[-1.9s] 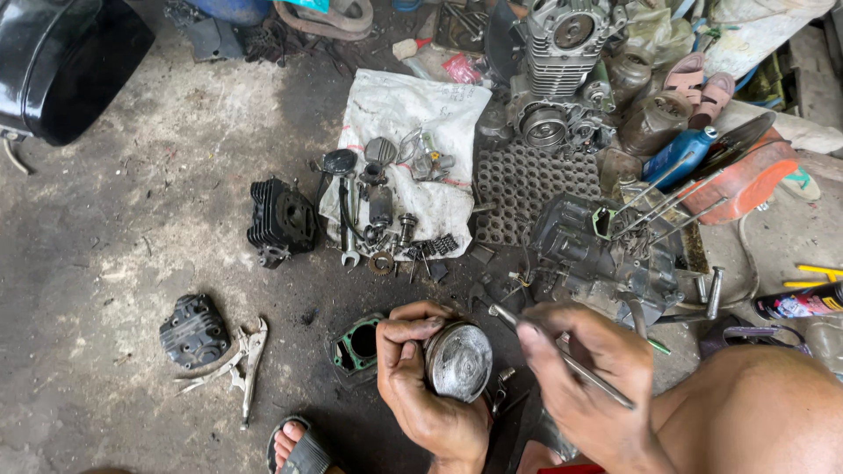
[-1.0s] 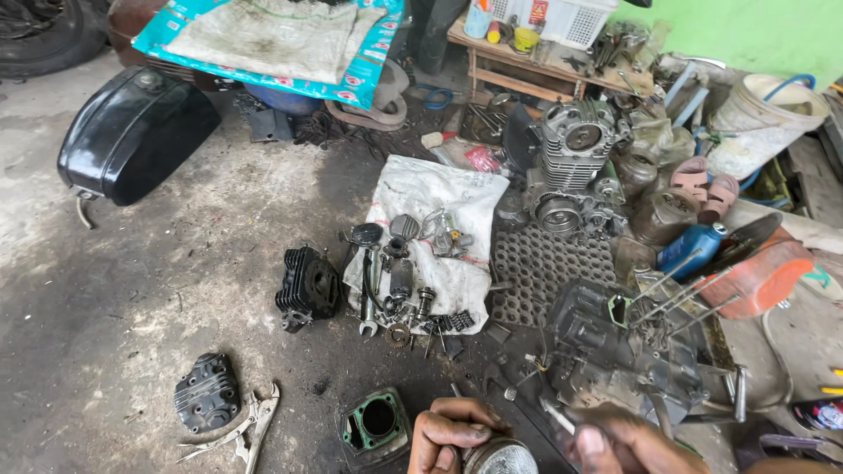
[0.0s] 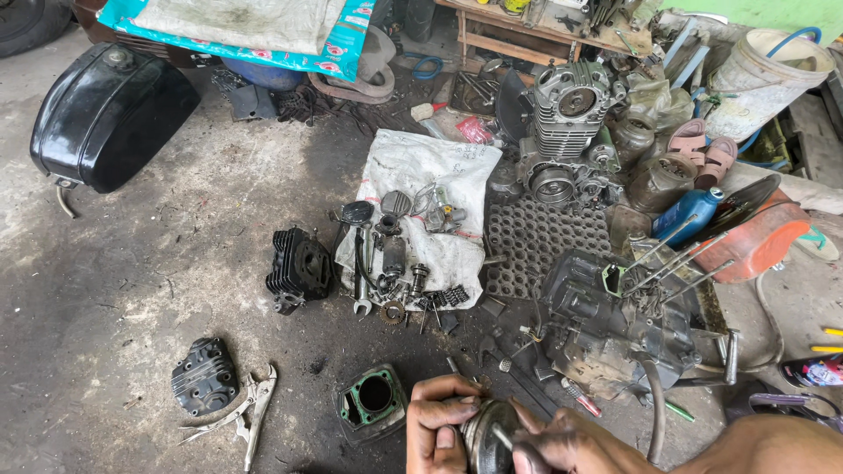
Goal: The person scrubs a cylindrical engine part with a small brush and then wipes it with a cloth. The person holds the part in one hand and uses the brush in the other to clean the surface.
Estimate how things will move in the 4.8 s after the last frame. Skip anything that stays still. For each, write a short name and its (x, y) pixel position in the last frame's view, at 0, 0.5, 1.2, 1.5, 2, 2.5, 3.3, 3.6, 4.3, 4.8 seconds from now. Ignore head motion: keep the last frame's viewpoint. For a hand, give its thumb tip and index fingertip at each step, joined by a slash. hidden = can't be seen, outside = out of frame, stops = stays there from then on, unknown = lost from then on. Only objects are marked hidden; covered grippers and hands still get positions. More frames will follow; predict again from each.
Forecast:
round metal piston: (490, 438) (490, 435) (479, 436) (478, 431) (476, 430) (473, 429) (472, 431) (470, 434) (476, 432) (484, 442)
thin metal scraping tool: (511, 444) (512, 433) (504, 450) (520, 452) (507, 457) (521, 456) (535, 460) (523, 467) (554, 458) (578, 451)
left hand: (445, 424)/(474, 417) (446, 437)/(474, 420) (434, 442)/(459, 420) (438, 438)/(464, 415) (436, 437)/(463, 414) (425, 438)/(452, 419) (428, 439)/(456, 422) (424, 437)/(451, 421) (437, 426)/(459, 416) (453, 413)/(482, 410)
right hand: (511, 466)/(556, 473) (512, 459)/(513, 470) (517, 424)/outside (501, 430)/(527, 471) (511, 421)/(534, 465) (501, 430)/(525, 468) (497, 444)/(514, 462) (494, 436)/(506, 451) (494, 450)/(502, 458) (527, 437)/(540, 441)

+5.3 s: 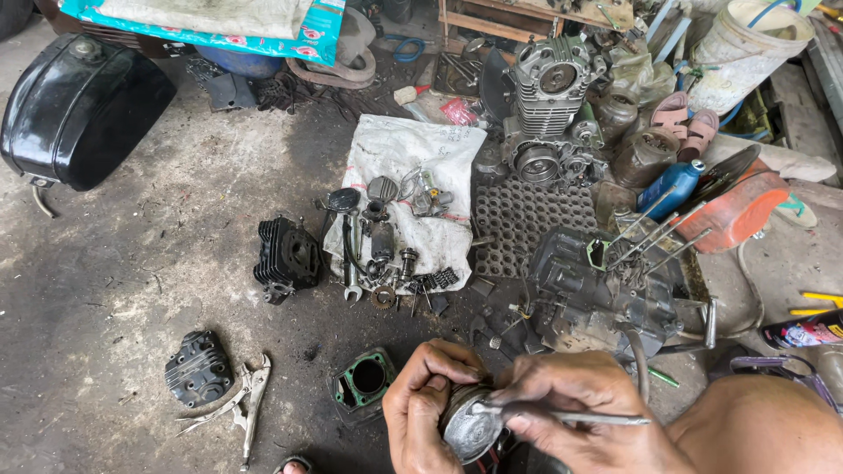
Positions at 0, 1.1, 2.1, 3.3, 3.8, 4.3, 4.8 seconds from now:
round metal piston: (472, 423) (424, 399) (416, 402) (414, 395) stops
thin metal scraping tool: (562, 416) (516, 443) (530, 435) (513, 451) (525, 437) (528, 438) (523, 443)
left hand: (448, 385)/(476, 387) (378, 394)/(414, 374) (357, 402)/(394, 385) (368, 386)/(393, 373) (378, 393)/(397, 380) (370, 397)/(400, 381) (369, 398)/(399, 381)
right hand: (509, 420)/(514, 417) (470, 431)/(472, 424) (473, 417)/(492, 427) (457, 419)/(460, 420) (468, 426)/(485, 438) (469, 414)/(503, 443) (469, 409)/(500, 437)

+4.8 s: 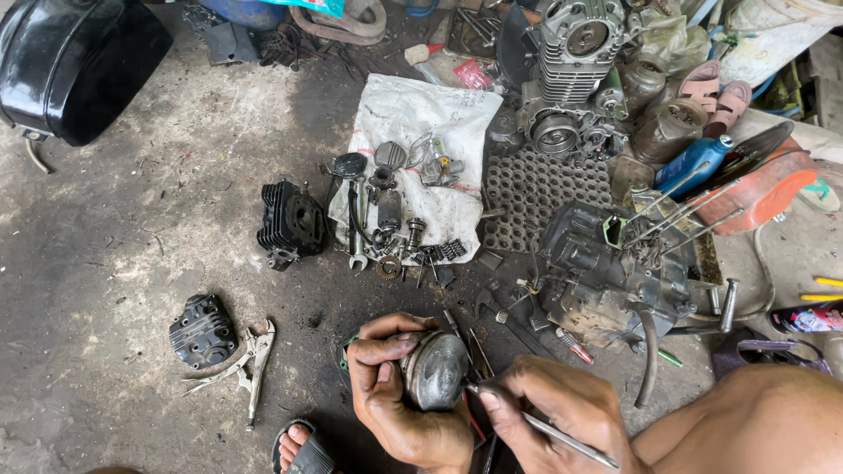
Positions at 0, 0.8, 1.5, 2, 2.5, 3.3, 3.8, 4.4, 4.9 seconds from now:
round metal piston: (436, 371) (433, 369) (415, 336) (401, 337) (388, 336) (378, 354) (407, 345) (470, 372) (471, 373)
thin metal scraping tool: (543, 427) (568, 402) (481, 348) hidden hidden hidden hidden hidden hidden
small dark abrasive cloth: hidden hidden hidden hidden hidden (464, 344) (488, 292) (499, 355) (495, 347)
left hand: (385, 379)/(415, 360) (386, 356)/(409, 348) (399, 304)/(394, 300) (355, 300)/(389, 305) (347, 301)/(372, 304) (336, 320)/(361, 322) (367, 313)/(398, 312) (406, 337)/(466, 323) (413, 321)/(485, 332)
right hand: (487, 389)/(518, 420) (504, 392)/(516, 394) (483, 355)/(486, 362) (466, 361)/(479, 350) (472, 360)/(481, 348) (461, 348)/(461, 346) (500, 306)/(493, 293) (510, 391)/(503, 356) (508, 411)/(489, 380)

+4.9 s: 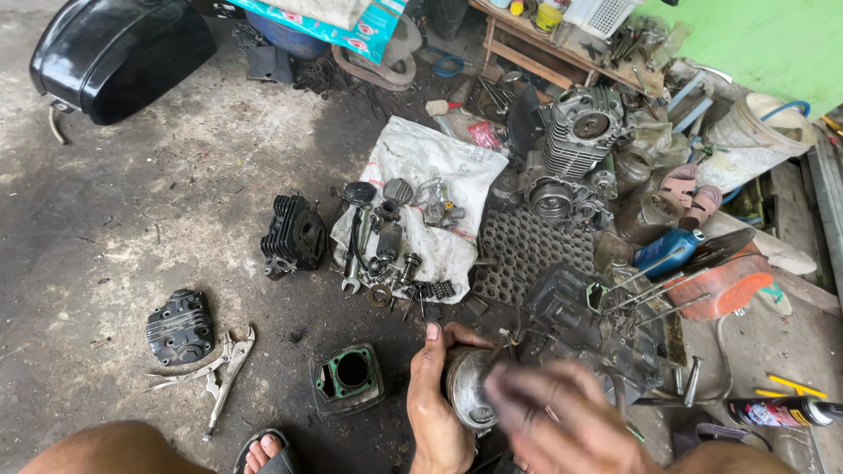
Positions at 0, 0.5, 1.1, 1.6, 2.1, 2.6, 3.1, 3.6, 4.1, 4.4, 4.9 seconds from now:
round metal piston: (474, 388) (478, 397) (481, 389) (481, 404) (482, 397) (472, 401) (468, 396) (469, 397) (471, 404) (467, 400) (473, 407)
small dark abrasive cloth: (498, 369) (486, 369) (496, 399) (492, 384) (501, 388) (484, 413) (485, 367) (469, 413) (484, 360) (466, 409) (483, 356)
left hand: (429, 333)/(489, 355) (441, 337)/(478, 351) (450, 342)/(491, 353) (460, 351)/(483, 377) (467, 346)/(498, 370) (455, 351)/(486, 372) (447, 348)/(481, 371) (449, 350)/(478, 368) (444, 352)/(475, 372) stops
right hand: (501, 430)/(491, 396) (519, 451)/(487, 403) (513, 433)/(480, 398) (501, 431)/(481, 388) (514, 423)/(489, 395) (511, 432)/(486, 395) (522, 459)/(478, 403) (510, 458)/(468, 409) (509, 452)/(478, 400) (505, 458)/(471, 407) (504, 433)/(476, 389)

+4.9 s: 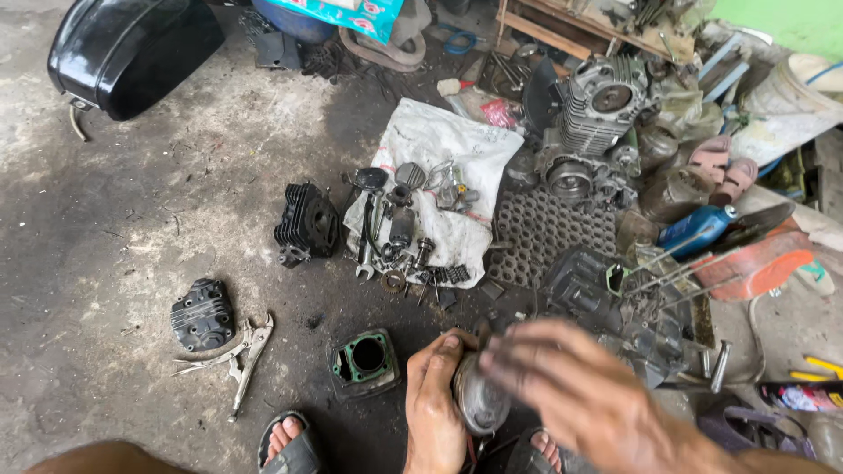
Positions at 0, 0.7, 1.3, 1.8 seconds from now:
small dark abrasive cloth: (487, 345) (490, 378) (492, 373) (474, 403)
right hand: (510, 423)/(480, 379) (509, 425)/(477, 381) (504, 451)/(472, 404) (526, 451)/(480, 401)

